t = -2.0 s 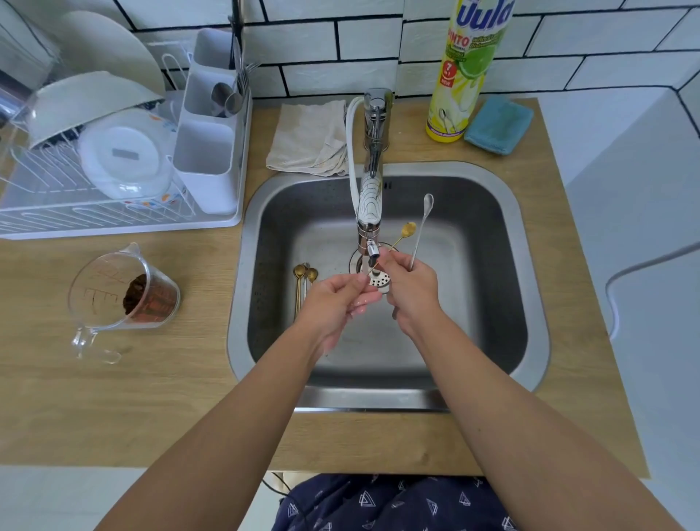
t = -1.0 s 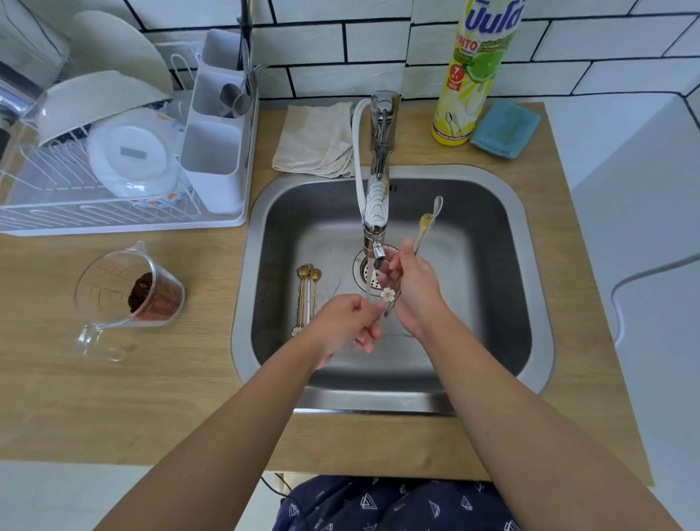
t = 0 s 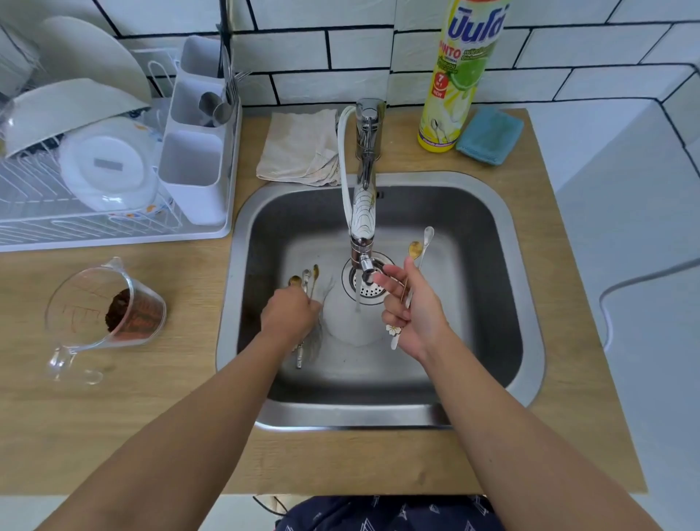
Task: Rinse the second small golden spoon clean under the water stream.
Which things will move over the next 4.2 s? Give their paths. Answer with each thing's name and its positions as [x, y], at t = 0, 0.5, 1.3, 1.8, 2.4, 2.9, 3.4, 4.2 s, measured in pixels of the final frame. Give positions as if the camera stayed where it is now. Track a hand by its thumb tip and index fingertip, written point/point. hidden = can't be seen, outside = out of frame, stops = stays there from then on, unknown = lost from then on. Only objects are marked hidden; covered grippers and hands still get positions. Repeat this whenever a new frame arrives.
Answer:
long silver spoon: [416, 272] [382, 277] [385, 276] stops
small golden spoon: [406, 287] [377, 285] [379, 285] stops
small golden spoon: [312, 290] [350, 308] [347, 312] [343, 315] [338, 321] [344, 311] stops
left hand: [311, 300]/[303, 309] [347, 310]/[344, 315] [344, 312]/[353, 325] [338, 312]/[345, 329] [340, 313]/[343, 331] [341, 304]/[347, 311] [335, 308]/[344, 324] [342, 308]/[350, 325]
right hand: [403, 260]/[385, 271] [354, 279]/[350, 285] [368, 274]/[356, 284] [360, 279]/[354, 290] [352, 284]/[348, 294] [352, 285]/[359, 276] [360, 276]/[352, 289] [358, 283]/[358, 286]

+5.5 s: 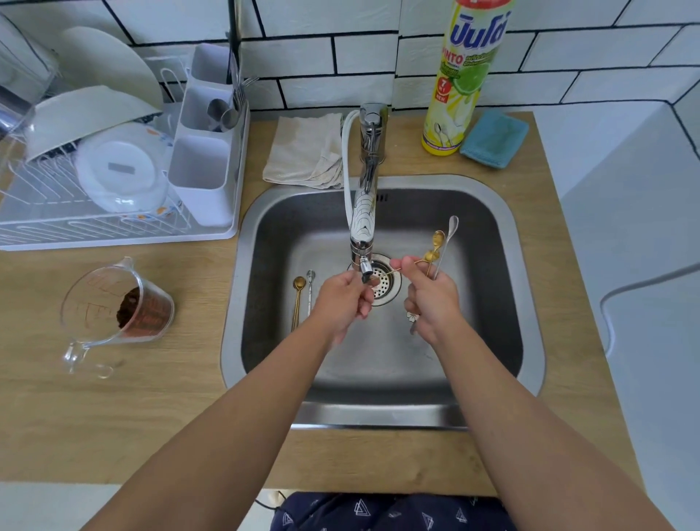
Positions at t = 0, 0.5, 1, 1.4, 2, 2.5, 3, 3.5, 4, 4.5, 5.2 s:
long silver spoon: [435, 266] [435, 271] [432, 269] [432, 272] [424, 268] [425, 264] [424, 262] [417, 266] [423, 262] [418, 258] [384, 288]
small golden spoon: [427, 274] [426, 278] [422, 278] [423, 279] [416, 276] [417, 272] [416, 270] [410, 275] [415, 272] [409, 268] [380, 296]
small golden spoon: [400, 266] [399, 275] [396, 274] [395, 275] [389, 272] [390, 269] [391, 261] [386, 267] [389, 265] [380, 266] [353, 300]
left hand: [365, 273]/[378, 285] [369, 288]/[379, 289] [362, 282]/[375, 287] [368, 284]/[376, 289] [372, 288]/[371, 288] [366, 286]/[370, 288] [357, 277]/[372, 290] [363, 284]/[371, 299] [366, 287]/[375, 290] [367, 286]/[376, 291] [348, 307]/[355, 314]
right hand: [404, 262]/[399, 265] [405, 266]/[401, 273] [400, 262]/[397, 272] [400, 261]/[398, 273] [393, 260]/[392, 270] [393, 257]/[394, 266] [387, 258]/[386, 262] [382, 261]/[382, 270] [386, 254]/[390, 262] [382, 253]/[383, 264] [343, 291]/[342, 299]

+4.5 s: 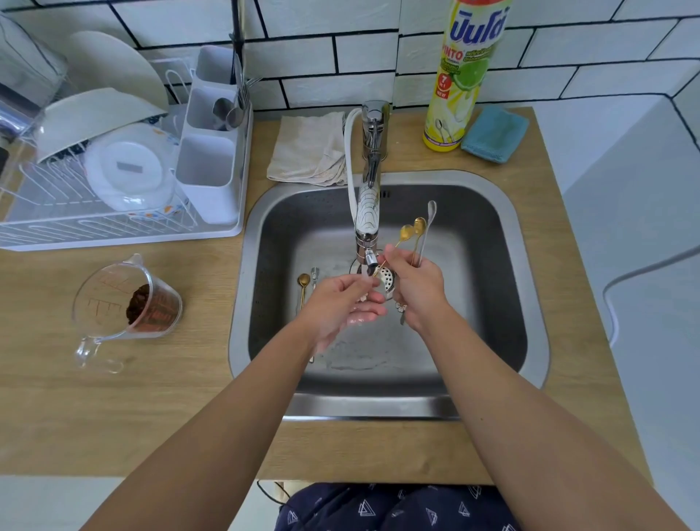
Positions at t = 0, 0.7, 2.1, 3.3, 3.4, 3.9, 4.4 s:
long silver spoon: [421, 252] [388, 282] [408, 270] [391, 280] [396, 275] [403, 267] [387, 286]
small golden spoon: [412, 262] [384, 290] [401, 278] [387, 289] [391, 284] [393, 278] [383, 293]
small golden spoon: [384, 261] [358, 295] [359, 297] [356, 294] stops
left hand: [371, 281]/[380, 286] [353, 302]/[360, 309] [352, 301]/[349, 320] [348, 292]/[355, 313] [349, 290]/[355, 312] [353, 292]/[348, 314] [347, 295]/[356, 313]
right hand: [386, 247]/[387, 258] [348, 286]/[347, 293] [370, 271]/[370, 279] [352, 288]/[357, 289] [358, 281]/[363, 283] [370, 266]/[371, 276] [350, 286]/[353, 292]

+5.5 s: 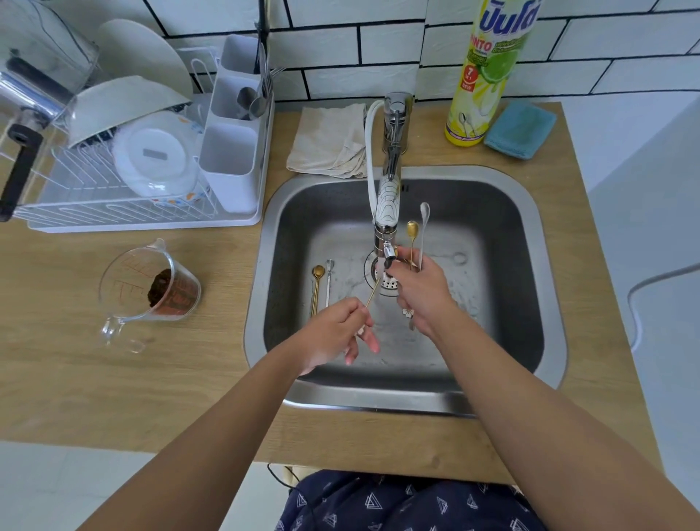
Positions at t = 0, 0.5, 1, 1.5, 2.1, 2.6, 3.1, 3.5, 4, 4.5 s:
long silver spoon: [421, 257] [403, 270] [412, 269] [410, 267] [413, 266] [406, 264] [406, 266] [451, 256] [449, 253] [443, 256]
small golden spoon: [410, 267] [400, 277] [402, 277] [402, 276] [405, 276] [401, 273] [400, 278] [442, 263] [439, 263] [434, 265]
small golden spoon: [373, 297] [361, 301] [363, 296] [364, 293] [361, 291] [363, 293] [376, 285] [416, 255] stops
left hand: [363, 308]/[366, 328] [346, 318]/[344, 343] [355, 302]/[338, 336] [357, 299]/[349, 330] [353, 297]/[353, 324] [354, 304]/[357, 325] [368, 293]/[376, 308] [381, 264]/[389, 275] [386, 268]/[394, 274] [393, 277]/[399, 283]
right hand: [384, 264]/[387, 255] [384, 268]/[379, 281] [379, 267]/[376, 274] [380, 267]/[381, 272] [376, 270]/[382, 269] [382, 265]/[376, 270] [377, 267]/[371, 280] [423, 243]/[413, 250] [422, 242]/[415, 251] [409, 246]/[401, 254]

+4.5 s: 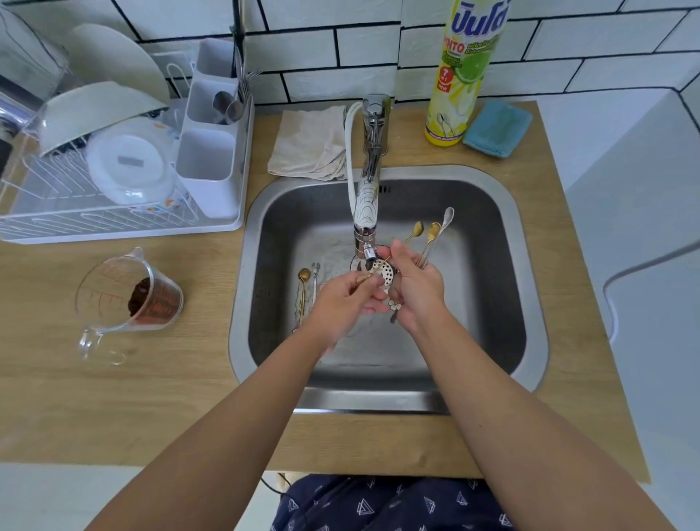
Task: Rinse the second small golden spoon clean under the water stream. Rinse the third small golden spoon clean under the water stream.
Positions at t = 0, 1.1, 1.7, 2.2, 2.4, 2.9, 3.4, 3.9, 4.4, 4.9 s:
long silver spoon: [425, 255] [423, 243] [414, 250] [409, 250] [411, 248] [425, 253] [432, 266] [409, 279] [383, 279] [387, 274]
small golden spoon: [417, 265] [414, 254] [406, 258] [402, 259] [404, 257] [414, 257] [417, 273] [399, 286] [385, 286] [384, 283]
small golden spoon: [394, 254] [395, 237] [386, 243] [382, 248] [392, 244] [413, 253] [424, 277] [409, 287] [387, 284] [389, 282]
slim silver utensil: [315, 294] [315, 294] [315, 294] [315, 294] [315, 294] [315, 294] [325, 269] [337, 311] [319, 333] [308, 344]
small golden spoon: [301, 301] [301, 301] [301, 301] [301, 301] [301, 301] [301, 301] [318, 283] [313, 293] stops
left hand: [376, 278]/[383, 283] [358, 261]/[378, 277] [372, 278]/[382, 290] [363, 265]/[365, 292] [364, 280]/[374, 297] [341, 291]/[332, 304] [327, 292]/[324, 289] [360, 291]/[359, 310] [354, 295]/[360, 316] [359, 297]/[357, 322]
right hand: [392, 246]/[384, 255] [380, 243]/[382, 244] [374, 249]/[376, 255] [373, 249]/[371, 256] [384, 243]/[382, 251] [406, 247]/[398, 252] [410, 253]/[401, 260] [380, 272]/[380, 277] [363, 275]/[354, 282] [363, 270]/[353, 282]

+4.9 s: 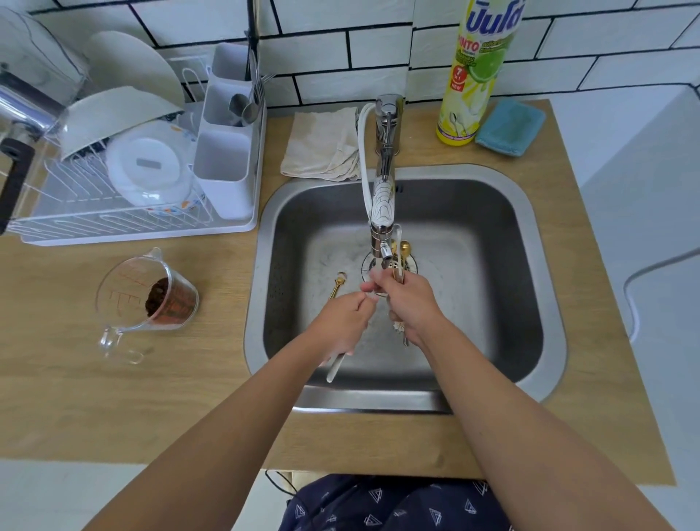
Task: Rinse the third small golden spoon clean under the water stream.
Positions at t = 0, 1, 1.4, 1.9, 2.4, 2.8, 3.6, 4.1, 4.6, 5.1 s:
long silver spoon: [400, 274] [403, 270] [403, 270] [395, 277] [490, 249] [481, 245] [418, 268] [400, 274] [407, 270] [414, 261]
small golden spoon: [398, 282] [396, 278] [397, 279] [392, 286] [479, 252] [471, 250] [408, 275] [394, 281] [400, 277] [406, 272]
small golden spoon: [402, 281] [404, 281] [406, 280] [397, 282] [487, 257] [479, 254] [415, 278] [403, 285] [409, 280] [413, 275]
slim silver utensil: [351, 333] [350, 328] [352, 330] [353, 331] [426, 253] [431, 249] [347, 286] [344, 280] [364, 278] [367, 263]
left hand: [373, 296]/[372, 321] [367, 287]/[367, 316] [367, 287]/[375, 310] [364, 288]/[371, 310] [400, 255]/[407, 268] [397, 256]/[391, 288] [352, 292]/[357, 309] [361, 285]/[366, 300] [361, 287]/[371, 298] [362, 281]/[367, 295]
right hand: [376, 270]/[367, 282] [377, 268]/[366, 277] [380, 266]/[371, 278] [367, 268]/[363, 286] [469, 234]/[456, 244] [459, 232]/[451, 240] [383, 263]/[383, 268] [365, 275]/[370, 284] [373, 271]/[368, 276] [382, 263]/[377, 269]

